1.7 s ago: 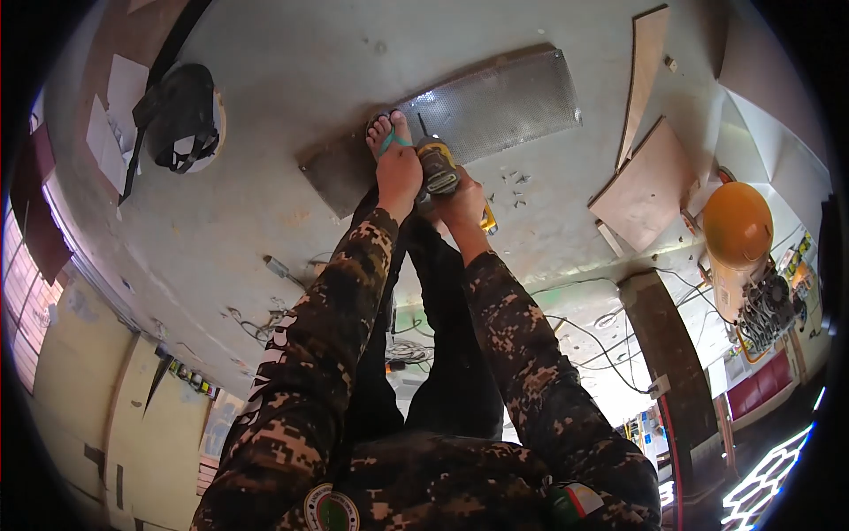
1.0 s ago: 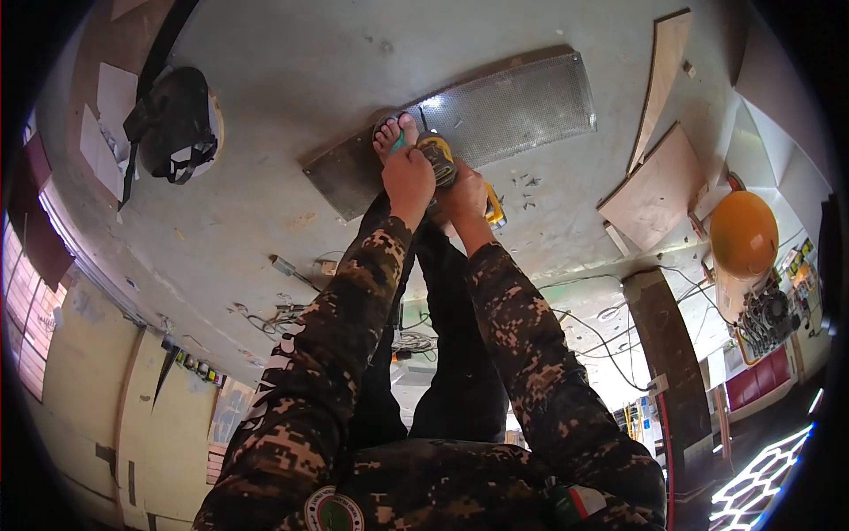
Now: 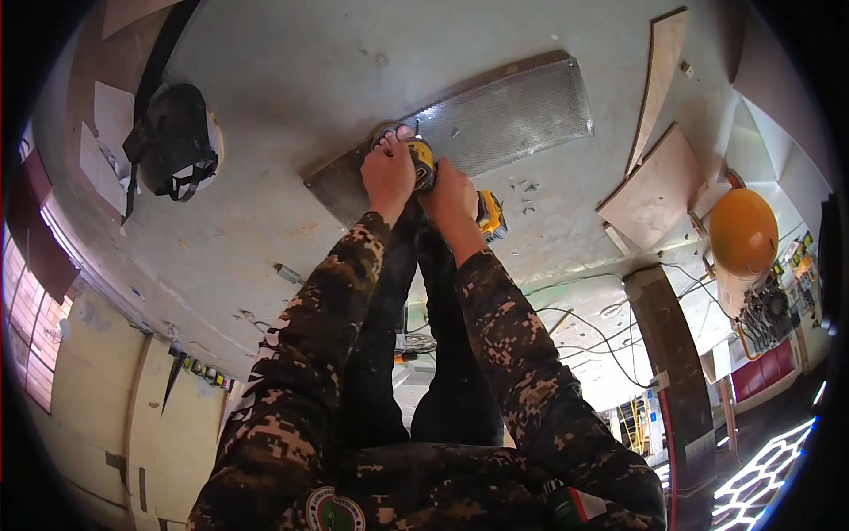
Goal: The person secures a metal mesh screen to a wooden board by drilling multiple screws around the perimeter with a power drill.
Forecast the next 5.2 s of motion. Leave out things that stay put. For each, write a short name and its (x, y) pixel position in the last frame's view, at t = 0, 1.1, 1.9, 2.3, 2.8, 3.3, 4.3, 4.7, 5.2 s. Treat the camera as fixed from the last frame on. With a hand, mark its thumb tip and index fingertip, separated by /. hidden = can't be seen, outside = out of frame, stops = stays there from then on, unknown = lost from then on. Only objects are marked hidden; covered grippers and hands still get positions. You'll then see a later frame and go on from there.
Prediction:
yellow and black cordless drill: (424, 167) (414, 182) (414, 185) (415, 188) (418, 195) (420, 197) (420, 179) (431, 174) (431, 175)
left hand: (393, 134)/(395, 150) (413, 115)/(418, 122) (413, 119)/(416, 121) (410, 122)/(414, 125) (406, 126)/(419, 130) (408, 128)/(423, 128) (408, 137)/(401, 139) (410, 134)/(403, 158) (408, 128)/(402, 158)
right hand: (424, 192)/(440, 174) (420, 200)/(438, 185) (423, 203)/(439, 183) (424, 206)/(439, 184) (424, 216)/(440, 182) (426, 214)/(441, 186) (430, 200)/(442, 185) stops

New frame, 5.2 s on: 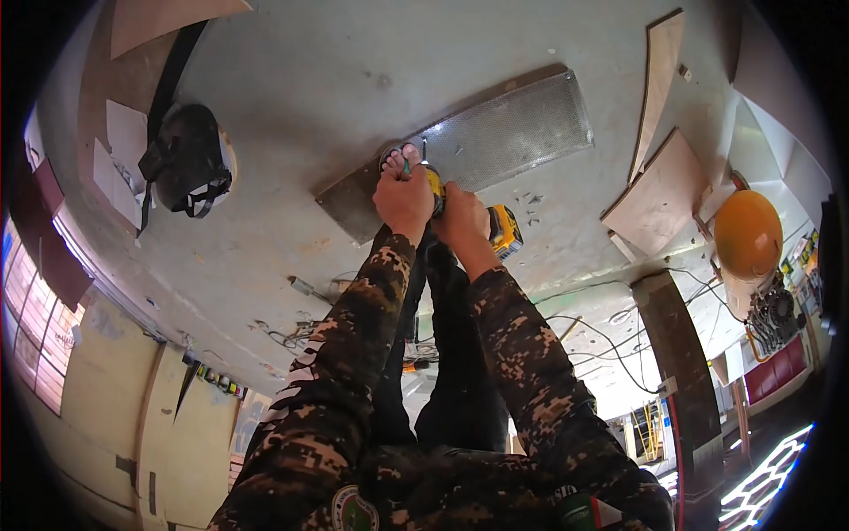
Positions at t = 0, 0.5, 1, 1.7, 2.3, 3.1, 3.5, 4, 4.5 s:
yellow and black cordless drill: (435, 194) (435, 193) (431, 185) (430, 190) (519, 241) (571, 277) (586, 281) (549, 244) (478, 206)
left hand: (412, 151)/(408, 178) (413, 166)/(408, 178) (405, 150)/(405, 174) (394, 159)/(399, 169) (447, 139)/(458, 152) (500, 179)/(508, 188) (515, 179)/(525, 189) (488, 151)/(499, 161) (426, 146)/(439, 142)
right hand: (436, 218)/(449, 199) (439, 216)/(451, 198) (440, 209)/(450, 191) (450, 206)/(451, 186) (514, 255)/(521, 229) (565, 290)/(571, 259) (580, 292)/(587, 270) (543, 259)/(550, 233) (489, 215)/(488, 194)

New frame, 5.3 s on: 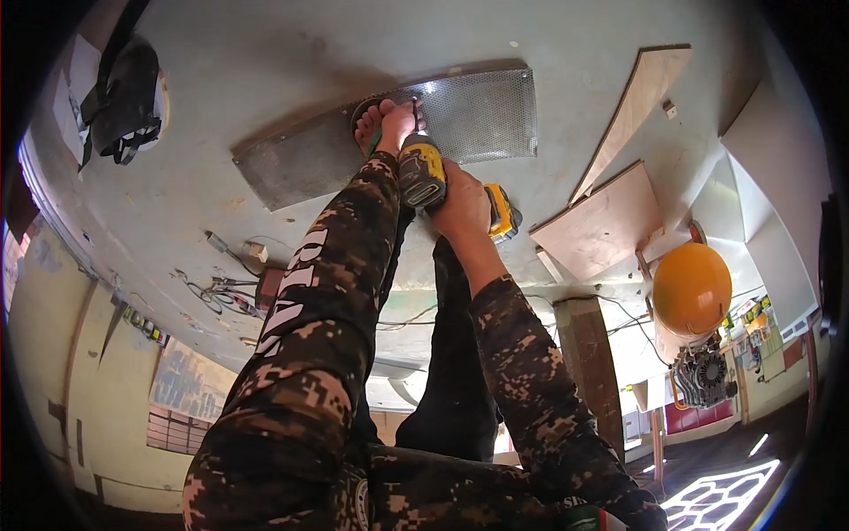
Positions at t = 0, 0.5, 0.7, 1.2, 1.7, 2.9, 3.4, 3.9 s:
yellow and black cordless drill: (423, 173) (426, 170) (426, 168) (427, 163) (429, 153) (433, 146) stops
left hand: (413, 98)/(421, 99) (413, 96)/(423, 96) (414, 96)/(427, 96) (413, 115)/(416, 118) (409, 133)/(404, 142) (414, 127)/(410, 137) (409, 129)/(408, 139) (407, 130)/(407, 138)
right hand: (431, 191)/(439, 166) (434, 187)/(441, 164) (434, 186)/(442, 164) (433, 183)/(445, 164) (436, 180)/(450, 159) (446, 176)/(457, 155) stops

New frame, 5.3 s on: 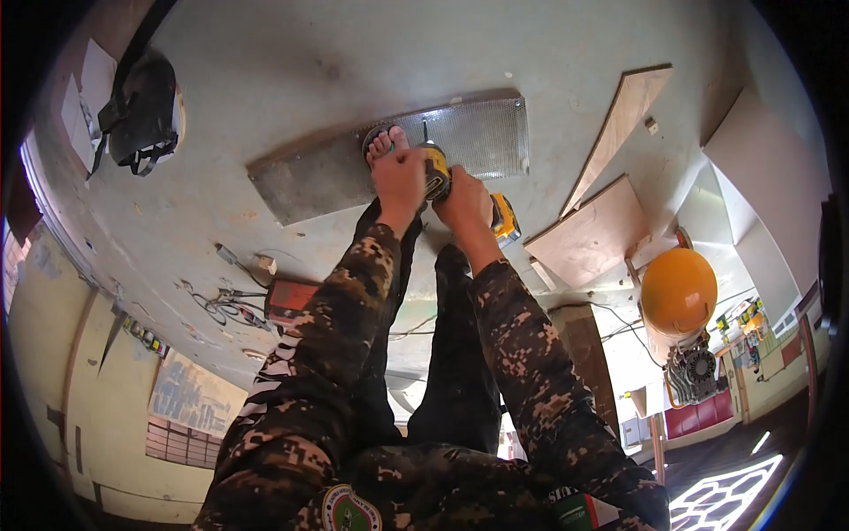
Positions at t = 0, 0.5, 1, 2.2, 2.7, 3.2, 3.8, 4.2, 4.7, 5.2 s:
yellow and black cordless drill: (435, 175) (427, 186) (441, 190) (459, 183) (458, 174) (460, 153) (461, 157) (460, 150) (457, 148) (471, 187)
left hand: (415, 150)/(404, 140) (415, 116)/(421, 124) (444, 115)/(446, 123) (452, 125)/(453, 122) (437, 140)/(437, 142) (473, 152)/(444, 156) (474, 156)/(449, 159) (474, 149)/(452, 155) (469, 147)/(448, 153) (439, 172)/(444, 170)
right hand: (437, 198)/(453, 180) (438, 206)/(451, 186) (446, 211)/(462, 186) (459, 203)/(475, 164) (464, 198)/(472, 180) (461, 187)/(475, 177) (468, 190)/(478, 179) (470, 184)/(480, 174) (468, 179)/(477, 168) (482, 212)/(486, 191)

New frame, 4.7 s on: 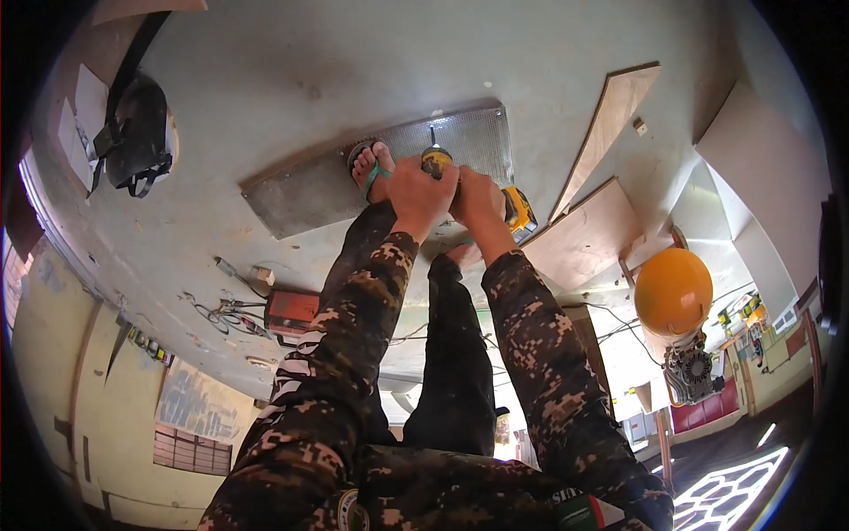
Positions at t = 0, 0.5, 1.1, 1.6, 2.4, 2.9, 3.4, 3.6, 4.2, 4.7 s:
yellow and black cordless drill: (439, 165) (455, 202) (496, 316) (479, 339) (481, 370) (481, 374) (499, 374) (507, 369) (526, 315) (513, 230)
small metal screw: hidden hidden hidden (418, 296) (419, 296) (429, 302) (467, 300) (487, 293) (509, 215) (495, 153)
left hand: (450, 164)/(430, 170) (423, 188)/(428, 185) (450, 277)/(451, 271) (420, 300)/(420, 294) (416, 296)/(417, 294) (423, 293)/(431, 296) (464, 292)/(467, 293) (488, 285)/(489, 287) (508, 201)/(512, 208) (490, 152)/(495, 156)
right hand: (451, 194)/(460, 182) (466, 225)/(470, 205) (491, 327)/(498, 305) (473, 349)/(480, 335) (466, 374)/(472, 364) (470, 380)/(478, 361) (490, 381)/(500, 360) (497, 377)/(507, 356) (517, 325)/(535, 306) (510, 246)/(519, 232)

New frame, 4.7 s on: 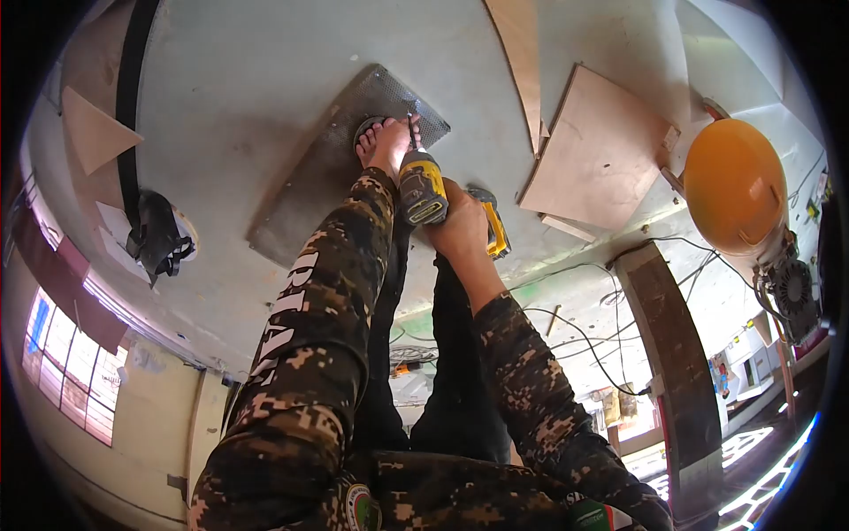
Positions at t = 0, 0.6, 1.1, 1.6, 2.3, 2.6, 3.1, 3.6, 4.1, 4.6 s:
yellow and black cordless drill: (423, 189) (419, 172) (417, 163) (422, 154) (422, 147) (425, 148) (419, 143) (454, 226) (495, 286) (513, 308)
small metal screw: (409, 114) (414, 109) (412, 101) (414, 99) (414, 95) (412, 97) hidden hidden hidden hidden
left hand: (402, 117)/(412, 117) (413, 116)/(424, 110) (401, 129)/(403, 130) (418, 133)/(390, 128) (416, 124)/(392, 115) (414, 122)/(393, 117) (407, 121)/(397, 120) (405, 160)/(408, 158) (437, 178)/(437, 180) (449, 196)/(448, 194)
right hand: (426, 209)/(436, 187) (424, 190)/(434, 169) (425, 186)/(436, 164) (427, 181)/(439, 165) (426, 179)/(441, 161) (432, 173)/(444, 157) (433, 167)/(440, 151) (456, 243)/(464, 210) (484, 295)/(494, 266) (502, 317)/(508, 293)

